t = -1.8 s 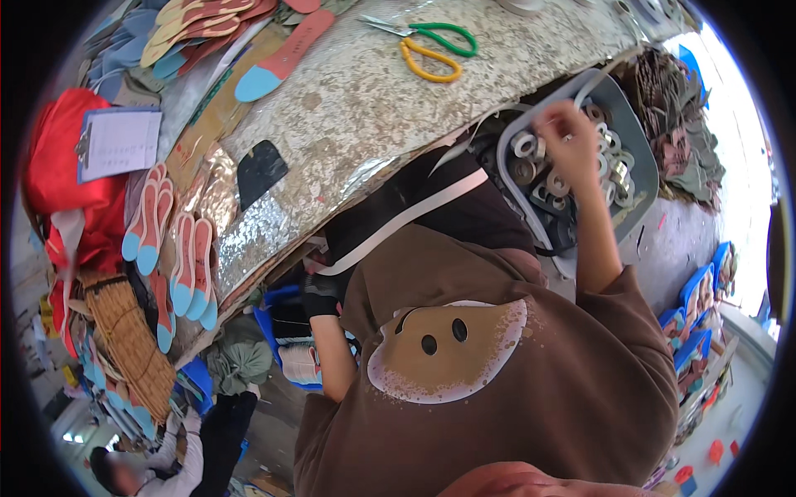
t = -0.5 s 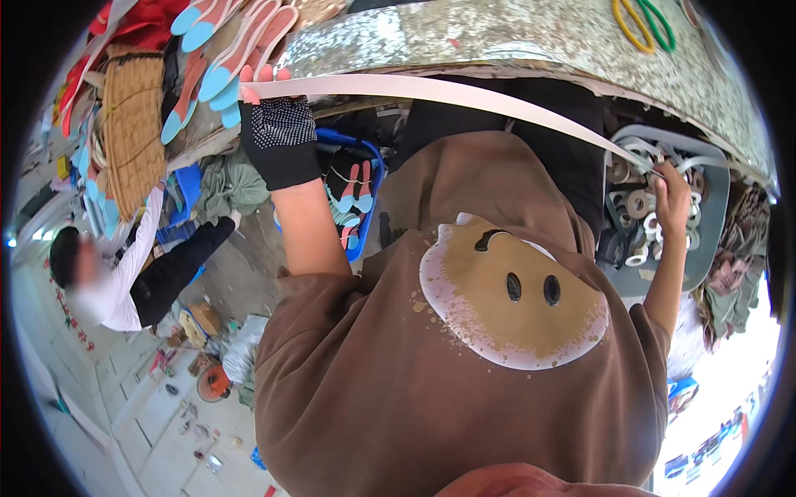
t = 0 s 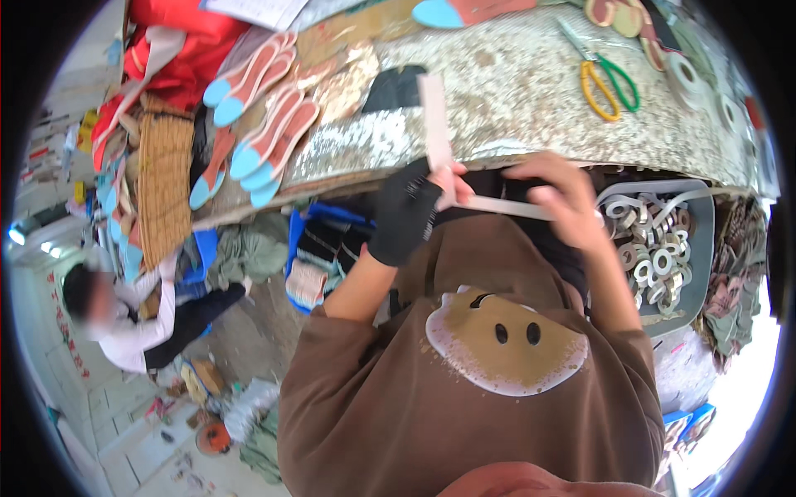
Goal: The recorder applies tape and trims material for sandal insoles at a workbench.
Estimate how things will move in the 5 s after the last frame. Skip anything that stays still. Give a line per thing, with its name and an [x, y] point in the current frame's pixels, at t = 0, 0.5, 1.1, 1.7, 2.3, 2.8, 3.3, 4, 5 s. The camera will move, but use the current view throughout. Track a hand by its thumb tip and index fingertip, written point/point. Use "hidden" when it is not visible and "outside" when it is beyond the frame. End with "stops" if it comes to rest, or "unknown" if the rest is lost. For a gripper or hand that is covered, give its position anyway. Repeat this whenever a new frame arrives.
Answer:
long white tape strip: [495, 205] [466, 199] [460, 199] [462, 205] [458, 204] [475, 203] [476, 205] [516, 208] [493, 159]
red insole with blue toe: [475, 9] [475, 9] [467, 65] [464, 123] [461, 122] [471, 125] [474, 122] [509, 130] [437, 189]
left hand: [437, 173]/[454, 173] [445, 42]/[433, 31] [438, 50]/[419, 27] [430, 115]/[430, 100] [437, 109]/[428, 90] [438, 109]/[436, 105] [454, 104]/[460, 100] [495, 123]/[497, 122] [438, 153]/[445, 154]
right hand: [537, 190]/[530, 176] [530, 91]/[520, 91] [553, 90]/[542, 86] [451, 92]/[449, 82] [454, 104]/[448, 97] [472, 105]/[476, 98] [491, 109]/[493, 104] [535, 121]/[533, 118] [505, 155]/[505, 152]

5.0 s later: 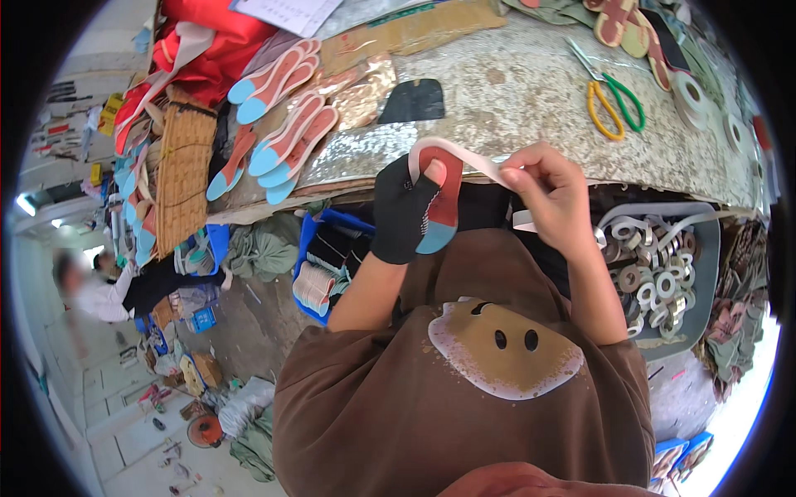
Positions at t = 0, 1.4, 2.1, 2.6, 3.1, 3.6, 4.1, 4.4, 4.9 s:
long white tape strip: [495, 171] [564, 230] [484, 255] [430, 255] [465, 237] [420, 208] [545, 215] stops
red insole with blue toe: [440, 196] [423, 188] [323, 230] [364, 173] [352, 192] [386, 240] [424, 198] [410, 198] [304, 124]
scissors with yellow and green handles: [604, 89] [604, 89] [604, 89] [605, 100] [458, 242] [477, 247] [605, 94] stops
left hand: [443, 163]/[451, 165] [462, 182]/[449, 170] [311, 225]/[343, 189] [356, 159]/[384, 162] [380, 172]/[382, 170] [413, 227]/[407, 211] [431, 190]/[427, 180] [407, 187]/[420, 177] [323, 114]/[309, 102]
right hand: [506, 168]/[507, 165] [483, 193]/[484, 190] [530, 253]/[539, 237] [619, 123]/[615, 103] [441, 274]/[449, 225] [469, 276]/[473, 236] [494, 219]/[482, 186] [469, 209]/[468, 207] [554, 132]/[562, 121]

